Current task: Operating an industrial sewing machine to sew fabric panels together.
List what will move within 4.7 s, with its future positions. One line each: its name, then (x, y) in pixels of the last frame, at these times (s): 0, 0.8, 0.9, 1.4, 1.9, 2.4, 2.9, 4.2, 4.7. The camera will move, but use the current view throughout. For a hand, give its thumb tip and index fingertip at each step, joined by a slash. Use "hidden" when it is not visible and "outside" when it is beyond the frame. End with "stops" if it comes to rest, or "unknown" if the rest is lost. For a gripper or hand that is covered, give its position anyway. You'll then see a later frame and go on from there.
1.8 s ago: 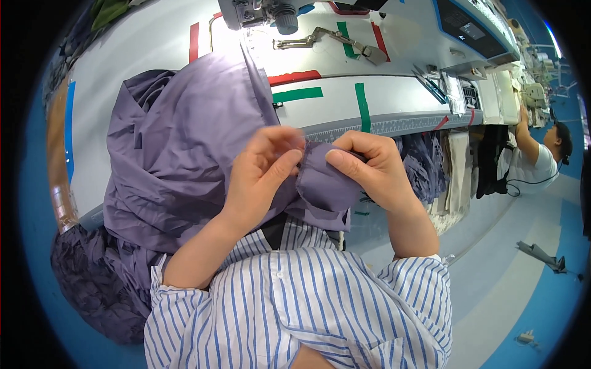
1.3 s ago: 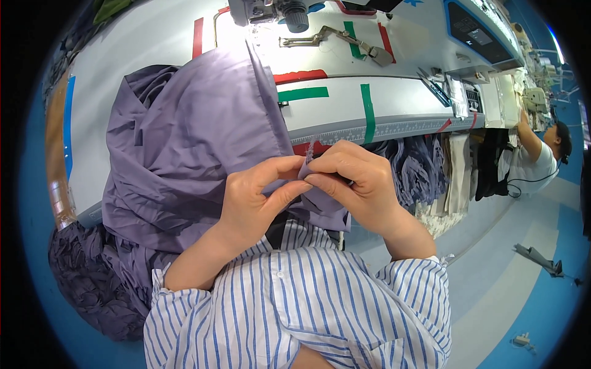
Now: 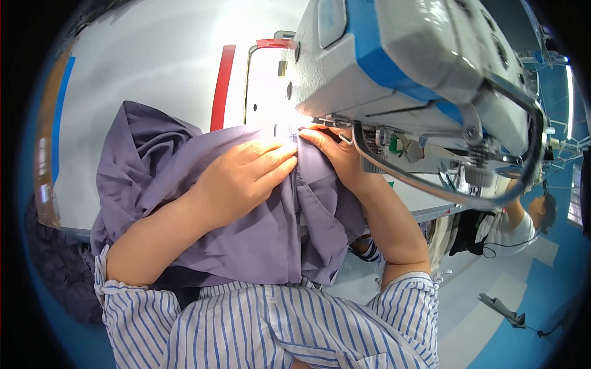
left hand: (270, 177)/(292, 159) (274, 175)/(295, 151) (273, 176)/(294, 152) (285, 184)/(299, 154) (285, 184)/(299, 152) (287, 183)/(299, 151) (287, 181)/(305, 151) (270, 172)/(293, 147) (230, 195)/(240, 187)
right hand: (304, 137)/(305, 131) (313, 140)/(311, 133) (307, 137)/(304, 129) (312, 140)/(314, 132) (311, 142)/(307, 128) (313, 141)/(304, 127) (318, 135)/(315, 122) (297, 138)/(295, 127) (315, 212)/(348, 153)

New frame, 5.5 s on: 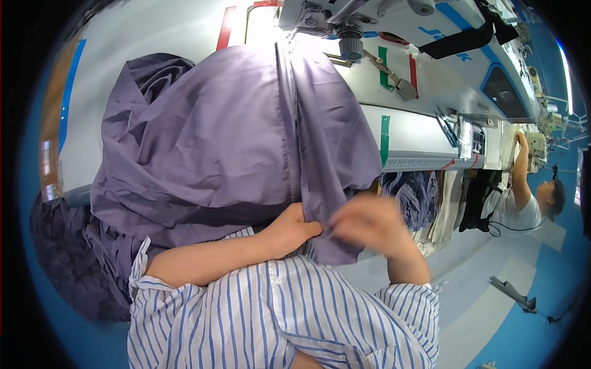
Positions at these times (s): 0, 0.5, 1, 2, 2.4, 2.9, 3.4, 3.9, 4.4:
purple fabric garment with zipper: (235, 148) (240, 151) (246, 150) (217, 150) (215, 148) (222, 147) (223, 146) (232, 146) (229, 146)
left hand: (324, 228)/(335, 222) (300, 208)/(316, 199) (338, 211)/(339, 205) (116, 132)/(108, 95) (75, 179)/(75, 141) (89, 182)/(85, 161) (267, 188)/(264, 163) (307, 201)/(309, 183) (315, 190)/(324, 183)
right hand: (338, 225)/(335, 207) (385, 191)/(388, 189) (333, 143)/(336, 138) (244, 259)/(226, 234) (279, 181)/(286, 165) (252, 219)/(247, 206) (264, 246)/(267, 228) (331, 193)/(340, 192) (322, 173)/(326, 143)

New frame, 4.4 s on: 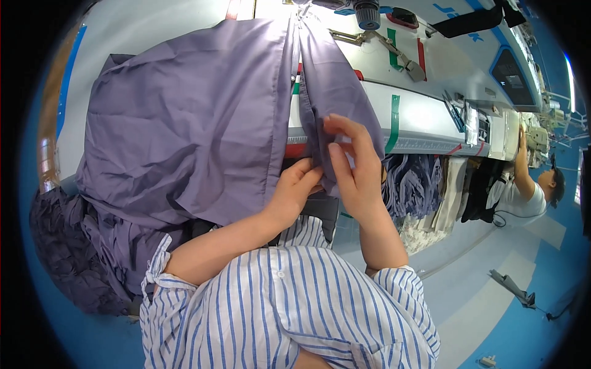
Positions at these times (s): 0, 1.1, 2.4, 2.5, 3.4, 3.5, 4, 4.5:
purple fabric garment with zipper: (231, 125) (240, 122) (241, 120) (240, 121) (240, 119) (239, 119) (241, 114) (247, 109)
left hand: (320, 169)/(329, 163) (330, 194)/(327, 197) (318, 160)/(312, 171) (321, 161)/(315, 171) (305, 154)/(315, 167) (302, 154)/(316, 170) (275, 133)/(291, 116) (263, 153)/(275, 139)
right hand: (329, 149)/(333, 118) (361, 98)/(367, 98) (327, 152)/(334, 160) (330, 148)/(336, 158) (309, 171)/(322, 172) (304, 177)/(312, 174) (304, 157)/(295, 125) (309, 140)/(304, 124)

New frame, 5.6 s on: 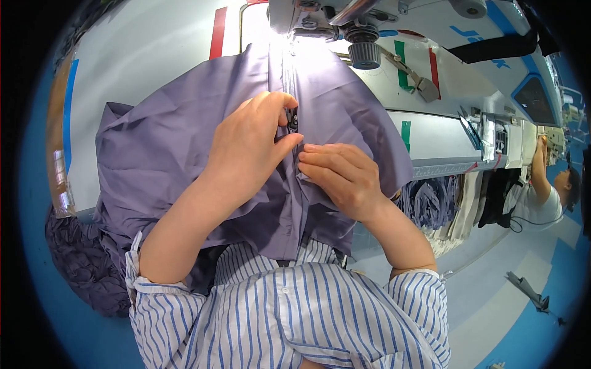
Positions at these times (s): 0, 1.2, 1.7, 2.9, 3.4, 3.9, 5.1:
purple fabric garment with zipper: (248, 155) (249, 148) (249, 146) (241, 145) (240, 143) (240, 134) (241, 133)
left hand: (292, 138)/(290, 112) (283, 173)/(293, 161) (290, 171)/(296, 168) (280, 107)/(298, 80) (278, 111)/(295, 87) (279, 109)/(296, 88) (275, 117)/(293, 96)
right hand: (310, 178)/(307, 166) (315, 176)/(311, 164) (313, 179)/(310, 164) (321, 174)/(309, 162) (321, 162)/(311, 149) (320, 150)/(307, 135) (319, 129)/(306, 116)

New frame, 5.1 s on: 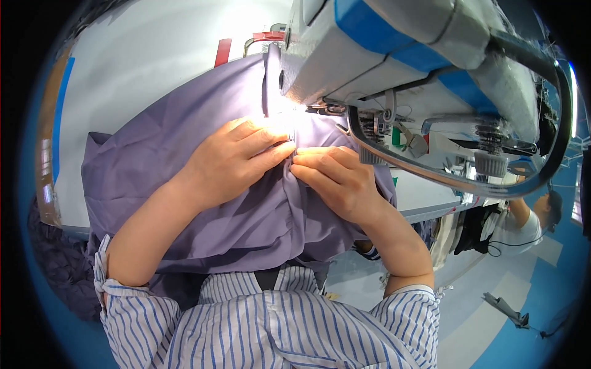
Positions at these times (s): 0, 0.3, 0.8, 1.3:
left hand: (269, 167)/(289, 148) (267, 152)/(289, 135) (267, 139)/(288, 124) (227, 206)/(234, 141)
right hand: (310, 181)/(299, 169) (308, 172)/(297, 159) (307, 157)/(297, 146) (318, 216)/(337, 140)

